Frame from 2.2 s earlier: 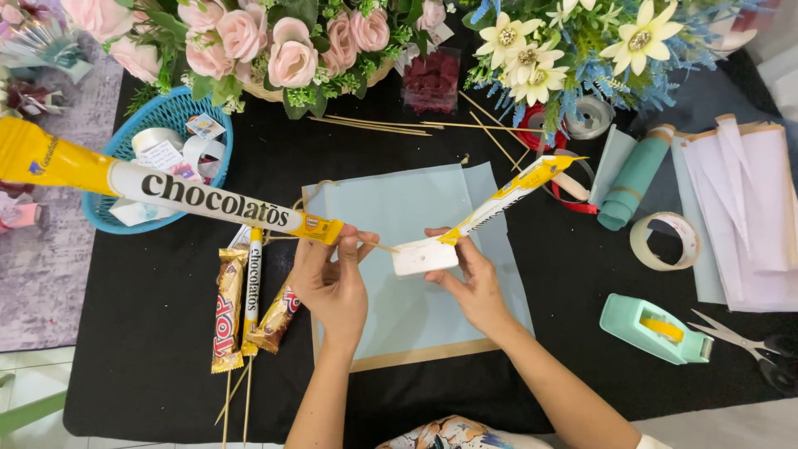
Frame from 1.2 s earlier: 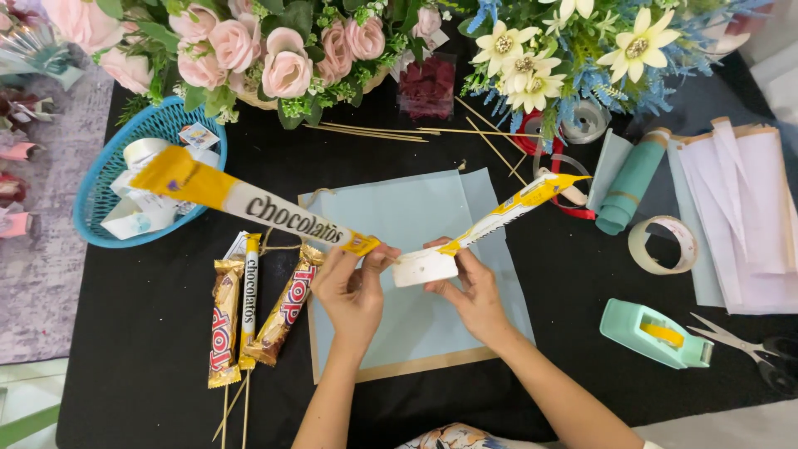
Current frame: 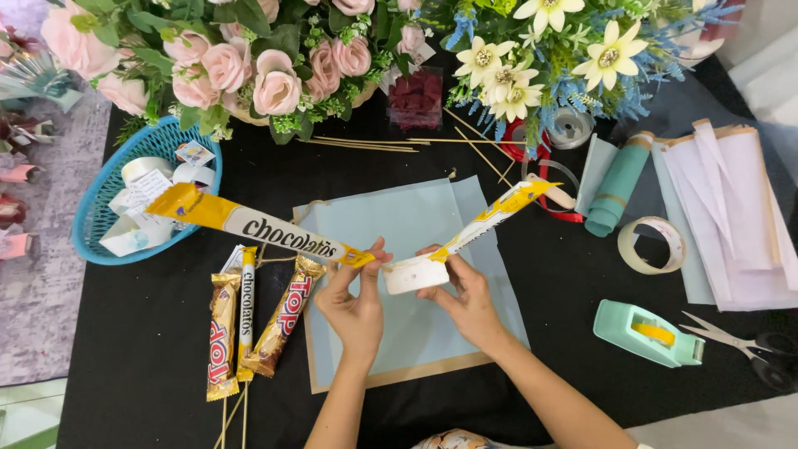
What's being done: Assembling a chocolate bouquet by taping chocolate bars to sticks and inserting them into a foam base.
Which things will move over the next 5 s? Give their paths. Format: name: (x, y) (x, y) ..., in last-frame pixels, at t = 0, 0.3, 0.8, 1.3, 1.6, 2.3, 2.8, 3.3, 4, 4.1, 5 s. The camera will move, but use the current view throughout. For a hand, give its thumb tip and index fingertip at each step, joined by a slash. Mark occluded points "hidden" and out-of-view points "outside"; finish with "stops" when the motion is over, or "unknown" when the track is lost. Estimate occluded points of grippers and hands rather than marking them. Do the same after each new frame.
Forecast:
white foam block: (415, 274) (417, 275) (419, 273) (419, 277) (421, 275) (423, 274) (420, 272) (425, 272) (417, 285) (415, 289) (407, 290)
yellow and white Chocolatos bar on a stick: (262, 227) (296, 232) (292, 231) (309, 250) (309, 240) (324, 252) (317, 240) (329, 242) (318, 247) (317, 238) (325, 219)
yellow and white Chocolatos bar on a stick: (491, 220) (493, 219) (489, 216) (487, 221) (484, 216) (487, 221) (483, 214) (485, 217) (483, 213) (482, 211) (485, 201)
left hand: (377, 255)/(387, 258) (387, 261)/(397, 267) (389, 263)/(382, 262) (395, 263)/(392, 264) (401, 276)/(388, 258) (396, 261)/(396, 265) (397, 282)/(383, 245) (386, 257)/(393, 262) (372, 279)/(363, 241) (378, 297)/(335, 244) (414, 295)/(392, 267)
right hand: (412, 290)/(420, 253) (412, 291)/(420, 254) (412, 290)/(421, 252) (412, 290)/(422, 253) (411, 291)/(421, 257) (412, 289)/(422, 254) (411, 290)/(422, 258) (412, 289)/(423, 261) (411, 296)/(422, 255) (410, 300)/(422, 253) (438, 251)/(439, 241)

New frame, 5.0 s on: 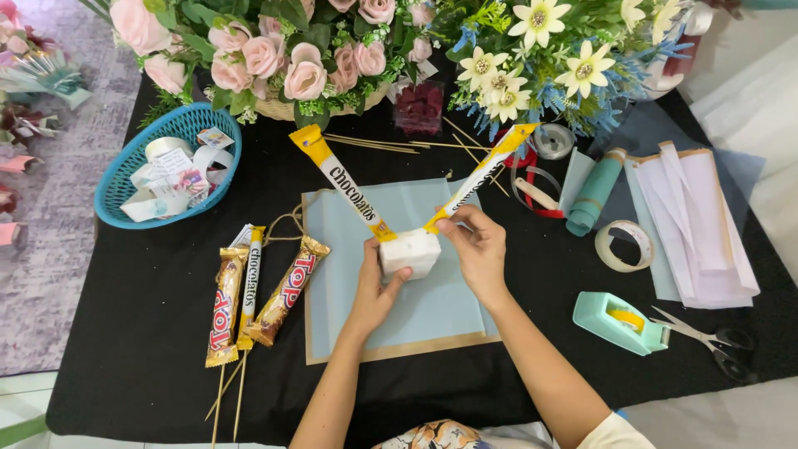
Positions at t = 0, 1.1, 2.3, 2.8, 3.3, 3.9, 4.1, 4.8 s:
white foam block: (409, 253) (402, 256) (392, 242) (392, 242) (383, 270) (391, 275) (391, 275) (403, 280)
yellow and white Chocolatos bar on a stick: (342, 182) (292, 196) (342, 203) (342, 203) (342, 203) (342, 203) (342, 203) (354, 189)
yellow and white Chocolatos bar on a stick: (480, 177) (448, 170) (412, 194) (412, 194) (412, 194) (412, 194) (412, 194) (423, 186)
yellow and white Chocolatos bar on a stick: (251, 286) (251, 286) (251, 286) (251, 269) (249, 267) (195, 199) (277, 183) (579, 99)
left hand: (412, 269)/(393, 243) (410, 273)/(386, 240) (399, 303)/(360, 247) (248, 302)/(225, 298) (252, 300)/(240, 302) (267, 249)/(231, 256) (351, 230)/(295, 225) (419, 266)/(368, 244)
right hand: (437, 222)/(439, 214) (411, 279)/(430, 212) unknown

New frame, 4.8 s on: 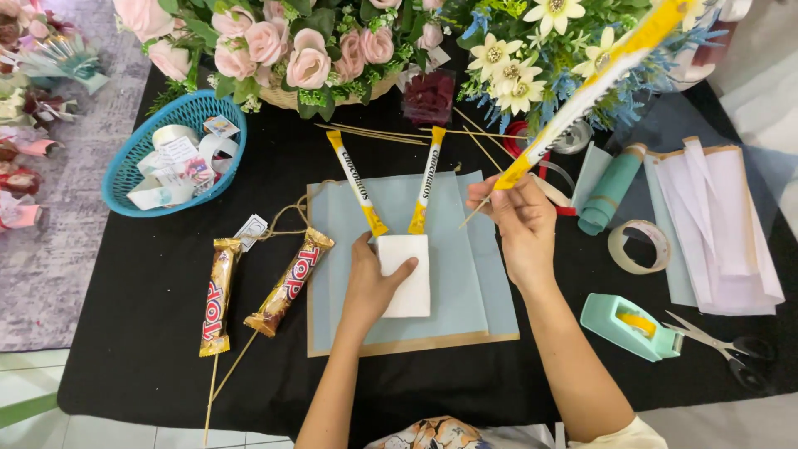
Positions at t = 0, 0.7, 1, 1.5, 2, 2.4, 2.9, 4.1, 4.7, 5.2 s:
yellow and white Chocolatos bar on a stick: (355, 181) (322, 230) (324, 231) (328, 227) (328, 228) (327, 229) (326, 229) (324, 234) stops
yellow and white Chocolatos bar on a stick: (426, 180) (486, 193) (488, 192) (490, 191) (488, 193) (489, 193) (486, 194) (483, 202) (480, 206) (480, 212)
yellow and white Chocolatos bar on a stick: (592, 90) (475, 153) (468, 151) (466, 142) (458, 136) (446, 135) (437, 136) (441, 183) (429, 208) (422, 217)
left hand: (419, 262)/(369, 238) (422, 286)/(395, 254) stops
right hand: (496, 186)/(487, 181) (421, 234)/(414, 240) (416, 228)/(412, 239) (413, 228)/(413, 239) (415, 229)/(416, 236) (413, 229)/(414, 236) (411, 229)/(410, 236) (419, 241)/(416, 256) (423, 247)/(418, 266) (421, 249)/(415, 268)

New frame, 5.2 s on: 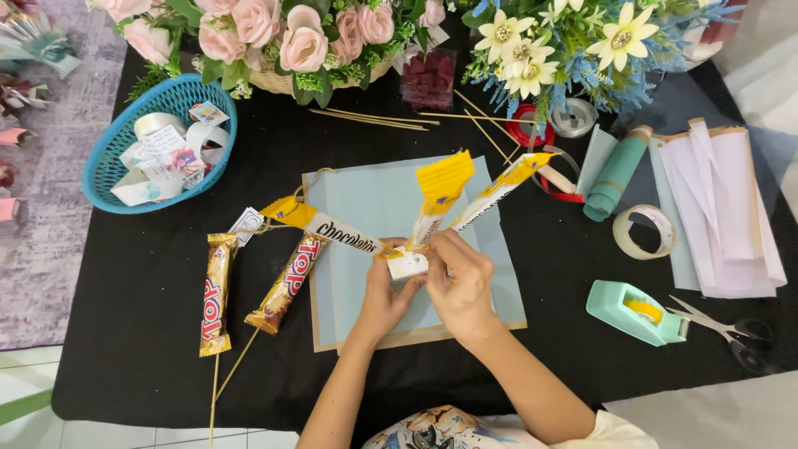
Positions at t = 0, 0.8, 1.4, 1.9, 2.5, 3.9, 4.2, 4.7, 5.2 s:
white foam block: (407, 266) (405, 268) (404, 266) (402, 265) (402, 265) (417, 282) (409, 273) (97, 433) (147, 431)
yellow and white Chocolatos bar on a stick: (330, 228) (331, 229) (330, 228) (329, 225) (329, 216) (340, 183) (322, 185) outside outside
yellow and white Chocolatos bar on a stick: (490, 198) (491, 201) (498, 199) (490, 200) (480, 195) (475, 166) (478, 166) outside outside
yellow and white Chocolatos bar on a stick: (434, 206) (427, 212) (445, 218) (435, 209) (421, 202) (407, 144) (415, 147) outside outside
left hand: (430, 275)/(407, 247) (429, 277)/(408, 249) (428, 277)/(408, 249) (427, 276)/(406, 247) (427, 278)/(408, 245) (436, 291)/(401, 247) (426, 292)/(380, 242) (147, 406)/outside (200, 413)/(108, 427)
right hand: (433, 239)/(427, 258) (421, 246)/(416, 246) (421, 245)/(425, 259) (418, 247)/(423, 260) (421, 251)/(423, 249) (405, 242)/(410, 236) (433, 250)/(437, 212) (294, 384)/(285, 381) (262, 350)/(275, 342)

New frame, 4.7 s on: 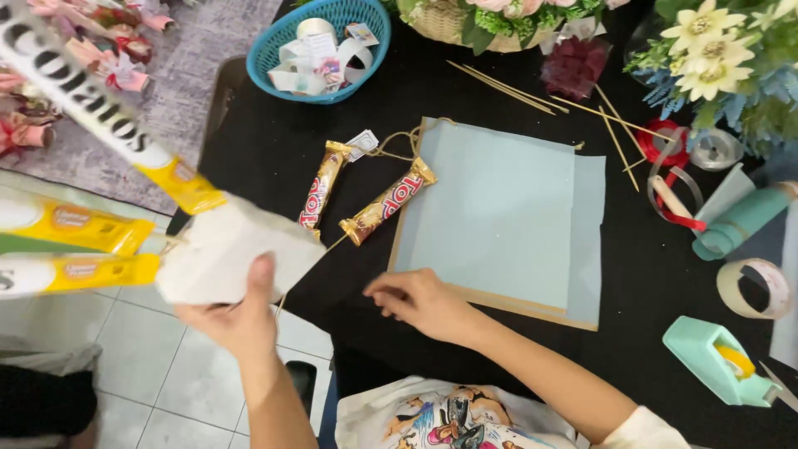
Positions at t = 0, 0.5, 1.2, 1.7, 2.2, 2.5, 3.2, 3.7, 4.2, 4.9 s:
white foam block: (237, 253) (256, 277) (329, 253) (503, 241) (504, 249) (506, 247) (505, 247) (505, 246) (502, 251) (496, 250)
yellow and white Chocolatos bar on a stick: (56, 274) (7, 301) (116, 229) (426, 179) (419, 195) (420, 192) (419, 193) (417, 190) (420, 199) (420, 204)
yellow and white Chocolatos bar on a stick: (94, 106) (179, 124) (294, 100) (590, 175) hidden hidden hidden hidden hidden (639, 191)
yellow and white Chocolatos bar on a stick: (50, 218) (8, 213) (143, 140) (530, 166) (528, 197) (529, 194) (522, 192) (521, 188) (524, 204) (525, 209)
gold TOP chocolate bar on a stick: (388, 202) (395, 191) (416, 189) outside (700, 163) (708, 168) (685, 181) (682, 176) (648, 193) (603, 238)
left hand: (277, 249)/(199, 248) (297, 281)/(230, 259) (361, 266)/(306, 227) (515, 262)/(500, 222) (518, 266)/(503, 230) stops
right hand: (376, 291)/(367, 286) (349, 256)/(360, 255) (450, 261)/(450, 246) (671, 249)/(661, 241) (575, 226)/(572, 227) (584, 214)/(578, 212) (582, 212)/(570, 217) (582, 215)/(571, 220) (572, 228)/(559, 233) (558, 254)/(545, 258)

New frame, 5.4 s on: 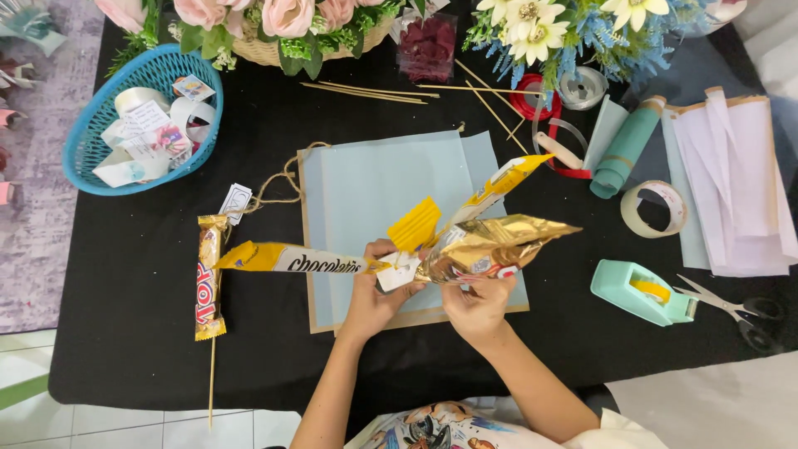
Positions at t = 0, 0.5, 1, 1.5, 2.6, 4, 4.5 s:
yellow and white Chocolatos bar on a stick: (302, 259) (300, 252) (302, 260) (298, 262) (295, 263) (315, 217) (319, 227)
yellow and white Chocolatos bar on a stick: (490, 196) (490, 183) (490, 197) (487, 202) (481, 206) (507, 152) (501, 184)
yellow and white Chocolatos bar on a stick: (413, 229) (404, 221) (412, 232) (407, 239) (396, 241) (412, 187) (418, 201)
gold TOP chocolate bar on a stick: (486, 249) (468, 234) (476, 254) (465, 258) (452, 260) (471, 241) (455, 239)
left hand: (423, 284)/(396, 256) (427, 281)/(400, 254) (423, 284)/(397, 259) (424, 285)/(397, 261) (420, 286)/(400, 250) (436, 285)/(402, 246) (429, 302)/(380, 226)
right hand: (455, 266)/(451, 283) (444, 269)/(449, 271) (453, 268)/(452, 273) (455, 272)/(450, 287) (451, 264)/(453, 288) (450, 242)/(528, 191) (476, 296)/(574, 251)

